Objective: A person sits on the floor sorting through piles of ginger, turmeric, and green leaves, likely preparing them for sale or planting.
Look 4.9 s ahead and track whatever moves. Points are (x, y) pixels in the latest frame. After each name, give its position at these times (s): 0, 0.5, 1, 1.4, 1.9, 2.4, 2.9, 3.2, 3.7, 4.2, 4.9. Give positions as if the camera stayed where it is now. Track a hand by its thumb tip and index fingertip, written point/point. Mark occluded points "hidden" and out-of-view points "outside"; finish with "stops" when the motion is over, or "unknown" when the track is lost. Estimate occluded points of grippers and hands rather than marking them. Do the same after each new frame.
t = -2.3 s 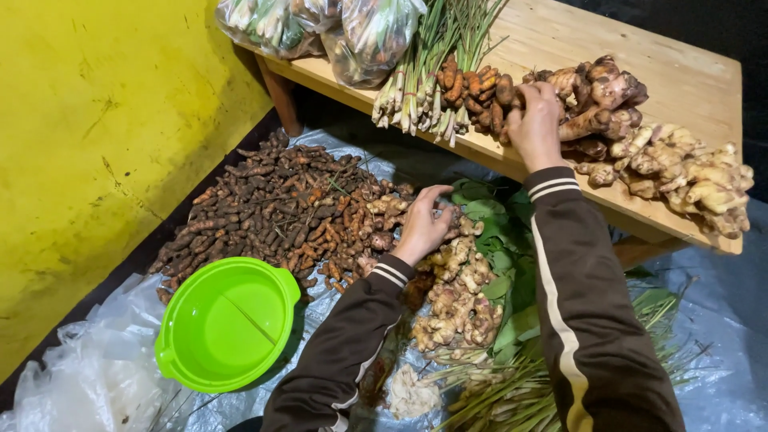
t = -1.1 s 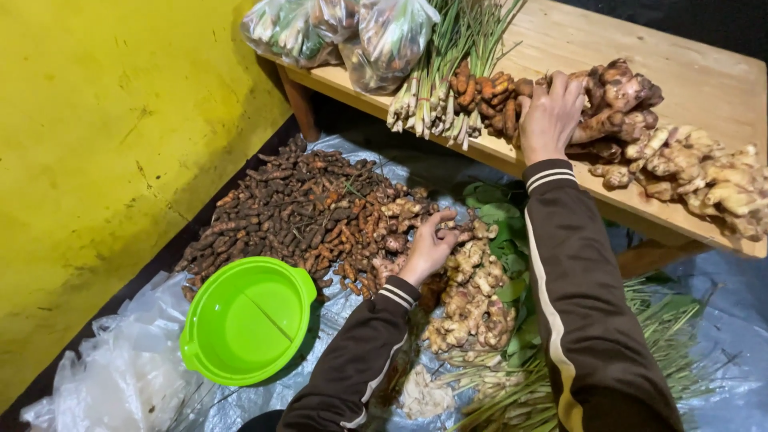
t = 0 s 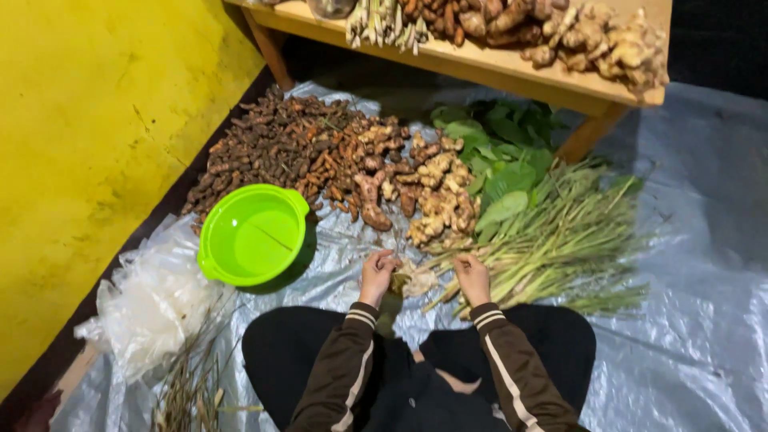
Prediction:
large pale ginger cluster: (439, 217) (445, 220) (422, 217) (389, 218) (391, 228) stops
knobby pale ginger cluster: (442, 173) (442, 173) (442, 173) (442, 173) (433, 159) (430, 169) (413, 186) (405, 192) stops
small ginger piece: hidden hidden hidden hidden hidden (454, 178) (454, 178) (452, 176) (451, 176) (447, 221) hidden
left hand: (395, 260)/(392, 250) (383, 264)/(384, 267) (391, 248)/(390, 246) (376, 238)/(371, 233) (378, 238)/(372, 233) (380, 237)/(376, 231) (383, 241)/(378, 234) (382, 239)/(376, 234) (382, 239)/(377, 233) (387, 242)/(381, 235) (389, 246)/(384, 237)
right hand: (455, 259)/(456, 260) (457, 230)/(470, 212) (424, 218)/(443, 198) (386, 221)/(405, 206) (417, 182)/(434, 163) (411, 189)/(426, 168) (401, 205)/(405, 189) (432, 192)/(437, 183) (449, 184)/(459, 173) (445, 234)/(447, 232) (445, 196)/(443, 189)

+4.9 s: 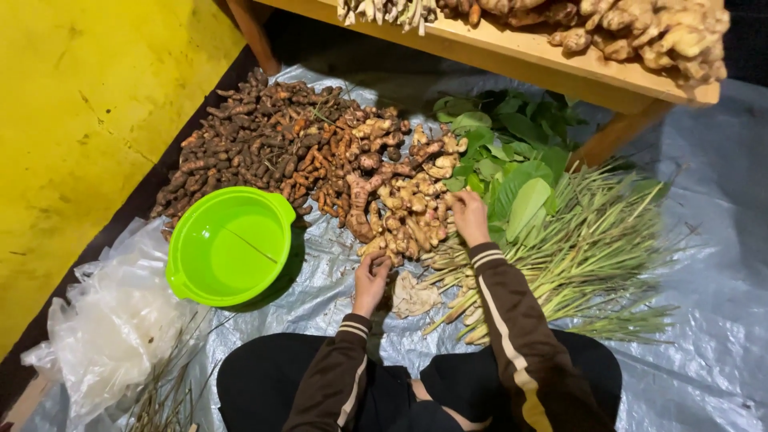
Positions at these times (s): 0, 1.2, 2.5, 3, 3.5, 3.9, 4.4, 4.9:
beige cloth rag: (414, 295) (414, 295) (414, 295) (414, 295) (406, 296) (429, 276) (419, 284) (440, 273)
small dark green leaf: hidden hidden (418, 236) (404, 255) (391, 257) (390, 256) (422, 265) (424, 274)
left hand: (389, 261)/(383, 250) (389, 260)/(383, 249) (390, 269)/(382, 259) (394, 262)/(384, 247) (378, 260)/(385, 258) (383, 268)/(383, 254) (413, 289)/(419, 275) (419, 286)/(424, 275)
right hand: (452, 203)/(450, 195) (464, 187)/(463, 177) (428, 241)/(423, 236) (420, 246)/(418, 240) (411, 303)/(409, 292) (442, 274)/(436, 268) (410, 285)/(415, 277) (432, 269)/(439, 263)

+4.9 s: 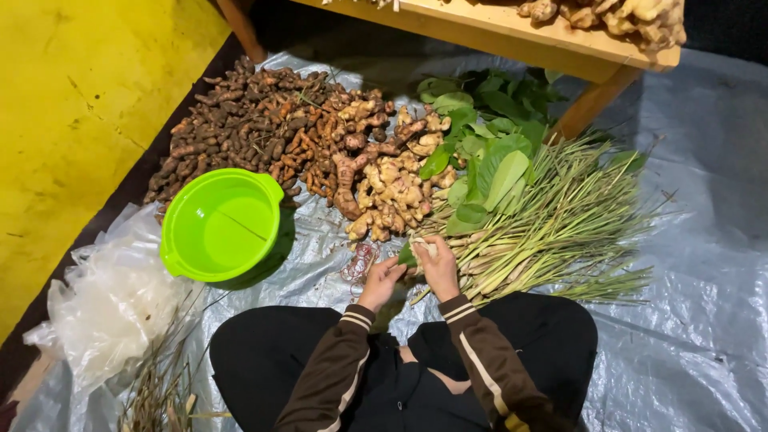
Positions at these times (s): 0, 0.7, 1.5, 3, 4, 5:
beige cloth rag: (421, 251) (464, 244) (472, 241) (409, 286) (372, 270) (404, 254)
small dark green leaf: (407, 254) (439, 207) hidden hidden hidden hidden
bunch of broad green leaves: (498, 166) (498, 166) (483, 165) (396, 247) (365, 242) (377, 261)
left hand: (403, 267)/(408, 256) (429, 211)/(436, 199) (465, 192)/(458, 187) (376, 269)/(380, 252) (366, 256)/(374, 256) (374, 265)/(379, 264)
right hand: (414, 248)/(421, 243) (477, 222)/(479, 222) (490, 224)/(486, 223) (406, 271)/(408, 260) (373, 281)/(365, 268) (412, 253)/(404, 250)

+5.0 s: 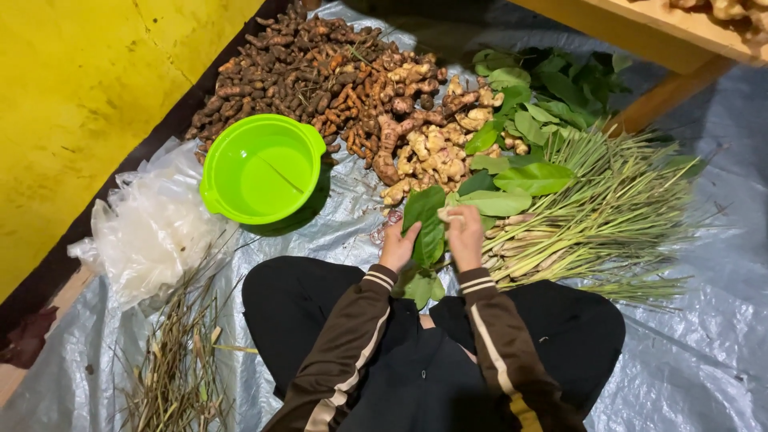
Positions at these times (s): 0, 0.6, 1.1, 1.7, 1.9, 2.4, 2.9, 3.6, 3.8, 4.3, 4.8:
beige cloth rag: (450, 217) (468, 230) (464, 229) (435, 250) (426, 252) (425, 247) (477, 238) (429, 259) (429, 264) (448, 236) (411, 221)
bunch of broad green leaves: (425, 220) (428, 221) (431, 239) (420, 209) (413, 211) (426, 209) (443, 212) (410, 198) (409, 201) (429, 214) (414, 200)
left hand: (419, 224)/(424, 224) (405, 216)/(414, 219) (424, 228)/(424, 225) (398, 209)/(402, 198) (396, 203)/(395, 201) (401, 209)/(405, 203) (406, 210)/(400, 199) (408, 215)/(374, 199) (410, 215)/(384, 190) (427, 230)/(430, 231) (401, 224)/(412, 222)
right hand: (457, 218)/(450, 214) (462, 209)/(463, 203) (444, 220)/(448, 213) (451, 221)/(453, 229) (439, 222)/(453, 230) (442, 216)/(445, 228) (470, 214)/(483, 210) (419, 261)/(432, 255) (422, 264)/(431, 258) (431, 230)/(443, 226) (408, 238)/(408, 216)

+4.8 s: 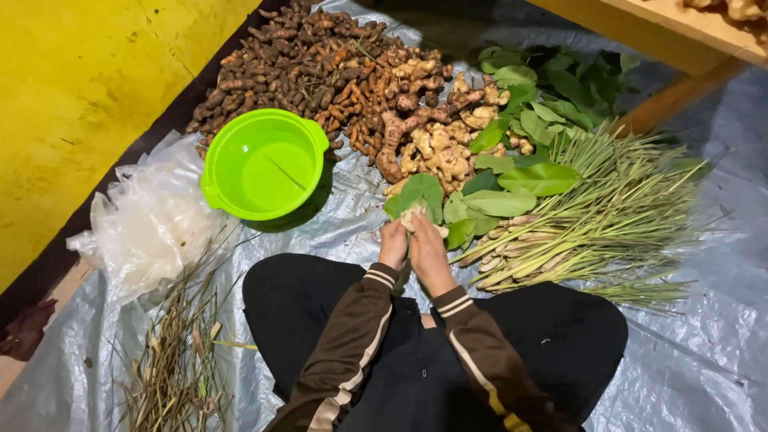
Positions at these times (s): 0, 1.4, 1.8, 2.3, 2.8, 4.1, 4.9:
beige cloth rag: (414, 220) (446, 215) (439, 242) (426, 240) (428, 233) (465, 234) (466, 229)
bunch of broad green leaves: (418, 198) (420, 202) (419, 201) (419, 200) (437, 201) (417, 196) (422, 210)
pale green oval leaf: (502, 203) (502, 203) (502, 203) (502, 203) (502, 203) (494, 173) hidden
left hand: (404, 222)/(415, 220) (407, 210)/(417, 218) (416, 222)/(418, 218) (417, 220)/(417, 211) (426, 232)/(428, 219) (417, 218)/(423, 209) (422, 234)/(419, 224)
right hand: (411, 236)/(411, 214) (449, 205)/(452, 201) (438, 229)/(435, 221) (426, 239)/(426, 215) (427, 230)/(425, 216) (461, 207)/(477, 195) (469, 240)/(490, 211)

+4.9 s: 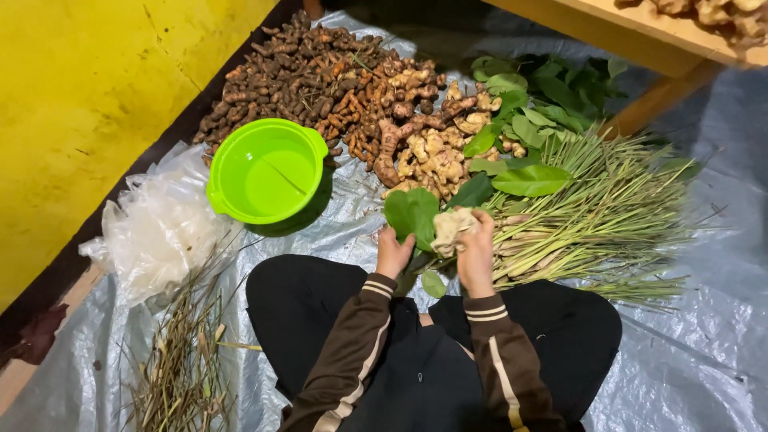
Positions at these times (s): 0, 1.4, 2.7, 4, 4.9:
beige cloth rag: (452, 229) (438, 268) (456, 262) (447, 218) (388, 212)
bunch of broad green leaves: (412, 214) (391, 238) (408, 226) (382, 196) (394, 187)
small bright green leaf: (455, 239) (455, 239) hidden (439, 208) (382, 194)
left hand: (412, 237)/(410, 228) (401, 253)/(389, 250) (410, 247)/(401, 252) (376, 216)/(375, 194) (388, 224)/(395, 214)
right hand: (455, 240)/(475, 211) (436, 270)/(437, 265) (457, 268)/(470, 232) (443, 213)/(453, 207) (405, 220)/(389, 200)

